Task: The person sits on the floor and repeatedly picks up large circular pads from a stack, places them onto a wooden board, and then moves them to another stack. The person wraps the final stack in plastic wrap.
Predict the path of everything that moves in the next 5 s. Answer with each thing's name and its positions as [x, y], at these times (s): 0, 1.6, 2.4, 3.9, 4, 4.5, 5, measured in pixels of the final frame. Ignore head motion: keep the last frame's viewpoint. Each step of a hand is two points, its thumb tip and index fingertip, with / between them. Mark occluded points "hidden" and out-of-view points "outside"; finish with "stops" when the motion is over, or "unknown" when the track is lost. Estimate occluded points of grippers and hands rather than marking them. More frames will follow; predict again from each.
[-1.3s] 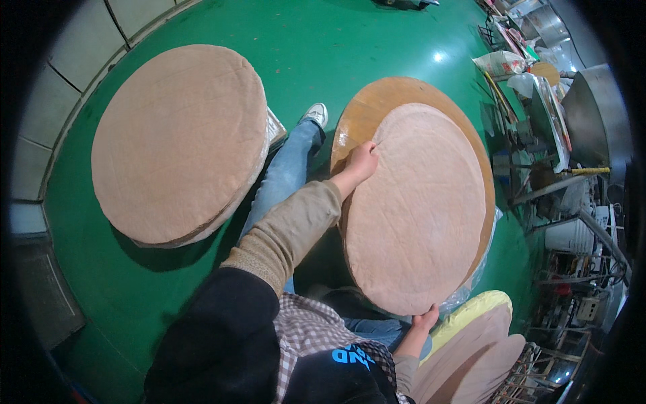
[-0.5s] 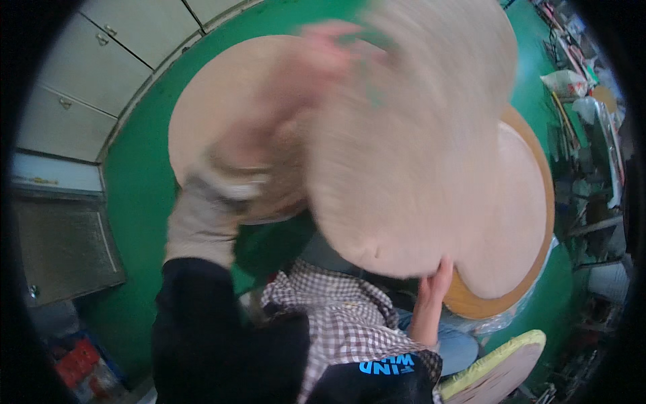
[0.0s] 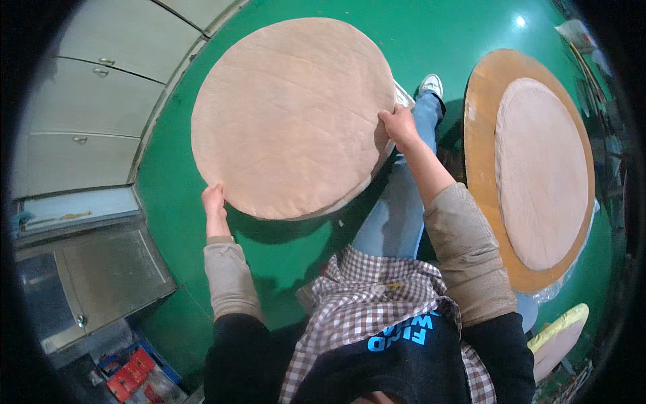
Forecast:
aligned bunch of round tan pads: [293, 117] [310, 112] stops
aligned bunch of round tan pads: [542, 174] [553, 184] [560, 182] [554, 184] [553, 184] [567, 188] [556, 182]
left hand: [221, 183]/[222, 183] [500, 196]/[494, 186] [493, 179]/[486, 162] [491, 186]/[487, 170] [496, 192]/[494, 179] [497, 189]/[493, 168] [511, 200]/[511, 189]
right hand: [381, 113]/[383, 108] [493, 246]/[515, 231] [521, 238]/[524, 230] [514, 243]/[519, 231] [511, 242]/[516, 230] [558, 240]/[563, 228] [513, 235]/[519, 222]

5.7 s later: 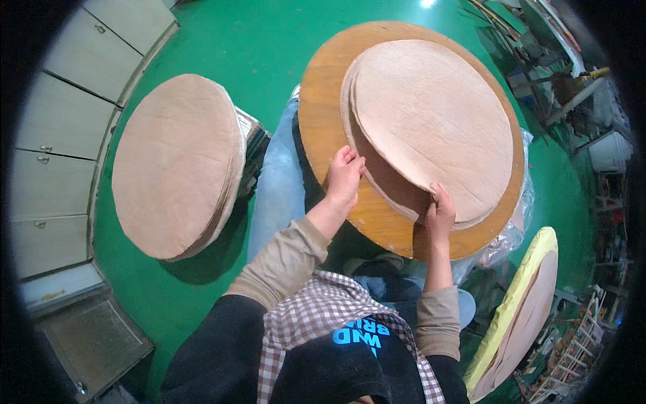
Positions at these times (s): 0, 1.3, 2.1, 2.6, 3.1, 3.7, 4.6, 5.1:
aligned bunch of round tan pads: [430, 131] [430, 127] [441, 124] [430, 132] [443, 121] [429, 131] stops
left hand: [360, 160]/[351, 147] [370, 163]/[376, 156] [368, 161]/[361, 144] [386, 167]/[388, 156] [366, 158]/[366, 144] [388, 172]/[383, 157] [382, 176]/[382, 169] [384, 175]/[376, 155]
right hand: [441, 202]/[437, 186] [427, 207]/[423, 191] [462, 192]/[457, 172] [423, 208]/[423, 191] [461, 203]/[457, 179] [433, 190]/[433, 174] [418, 205]/[417, 185] [449, 174]/[445, 166]

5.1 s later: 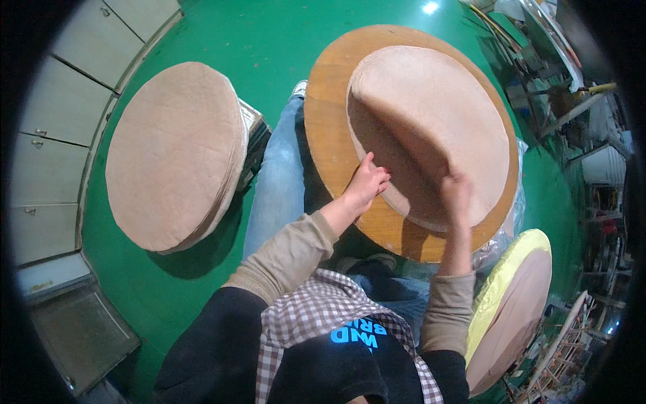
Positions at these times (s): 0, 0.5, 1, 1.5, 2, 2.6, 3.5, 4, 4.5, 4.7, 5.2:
aligned bunch of round tan pads: [429, 135] [432, 138] [429, 135] [434, 141] [431, 138] [446, 125] [426, 135] [404, 157] [408, 158] [408, 161] [411, 168]
left hand: [385, 175]/[377, 156] [366, 161]/[359, 148] [385, 179]/[377, 160] [370, 165]/[361, 149] [388, 173]/[391, 160] [388, 181]/[376, 160] [372, 151]/[365, 143] [330, 193]/[326, 177] [318, 151]/[314, 130] [317, 154]/[311, 139] [326, 142]/[323, 134]
right hand: [448, 178]/[444, 170] [423, 212]/[422, 193] [436, 187]/[433, 178] [430, 218]/[428, 198] [413, 211]/[416, 192] [459, 191]/[458, 172] [388, 220]/[393, 203] [461, 228]/[457, 221] [461, 229]/[456, 222] [444, 238]/[442, 232] [468, 243]/[463, 236]

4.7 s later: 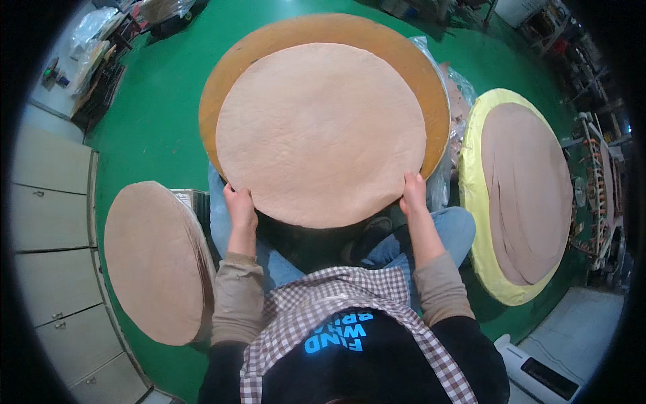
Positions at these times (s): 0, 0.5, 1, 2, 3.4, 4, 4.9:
aligned bunch of round tan pads: [321, 134] [327, 139] [180, 186] [155, 260] [156, 255] [151, 256] [149, 265]
left hand: [249, 186]/[238, 178] [250, 172]/[245, 168] [121, 239]/[117, 232] [175, 331]/[168, 326] [177, 330]/[175, 325] [178, 319]/[175, 313] [206, 268]/[186, 260]
right hand: [407, 169]/[402, 166] [434, 157]/[427, 154] [332, 178]/[324, 173] [187, 200]/[193, 195] [306, 210]/[300, 207] [366, 207]/[354, 204] [251, 257]/[245, 256]

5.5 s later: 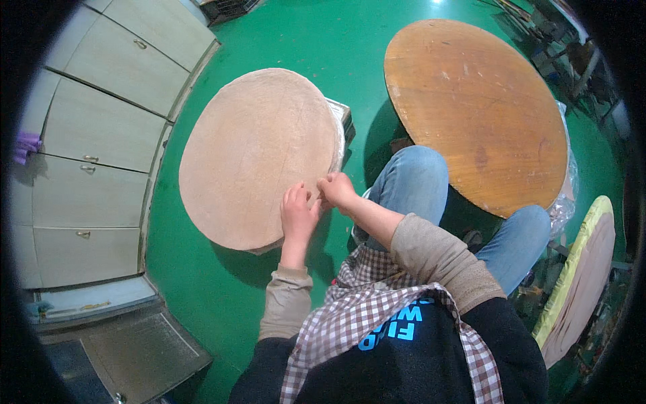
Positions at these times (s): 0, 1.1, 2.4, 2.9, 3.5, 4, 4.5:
aligned bunch of round tan pads: [257, 158] [315, 147] stops
loose bunch of round tan sheets: [579, 286] [579, 286] [581, 303] [588, 299] [584, 303] [582, 272] [500, 143]
left hand: [316, 202]/[307, 194] [537, 300]/[545, 294] [567, 312]/[563, 314] [580, 278]/[572, 289] [601, 274]/[601, 267] [590, 165]/[589, 170] [396, 100]/[400, 101]
right hand: [316, 183]/[317, 190] [543, 344]/[540, 330] [554, 365]/[558, 356] [566, 362]/[567, 359] [560, 373]/[558, 369] [556, 338]/[556, 329] [513, 224]/[513, 221]

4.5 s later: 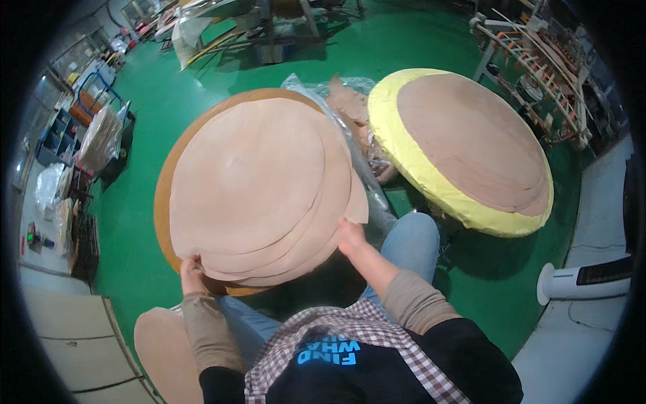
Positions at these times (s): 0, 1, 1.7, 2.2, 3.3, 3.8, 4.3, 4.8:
loose bunch of round tan sheets: [262, 190] [290, 174] [290, 174] [290, 174] [290, 174] hidden hidden hidden
loose bunch of round tan sheets: [472, 143] [478, 138] [487, 144] [478, 140] [395, 134] [256, 189] [246, 189] [249, 185]
left hand: [196, 252]/[199, 248] [408, 146]/[402, 155] [447, 107]/[443, 117] [437, 116]/[441, 126] [286, 66]/[292, 69] [194, 256]/[194, 251] [199, 265]/[200, 261] [195, 273]/[196, 269]
right hand: [336, 216]/[339, 209] [509, 190]/[491, 184] [505, 178]/[483, 167] [514, 179]/[501, 165] [472, 190]/[461, 185] [335, 185]/[334, 180] [353, 172]/[350, 169] [362, 209]/[353, 200]

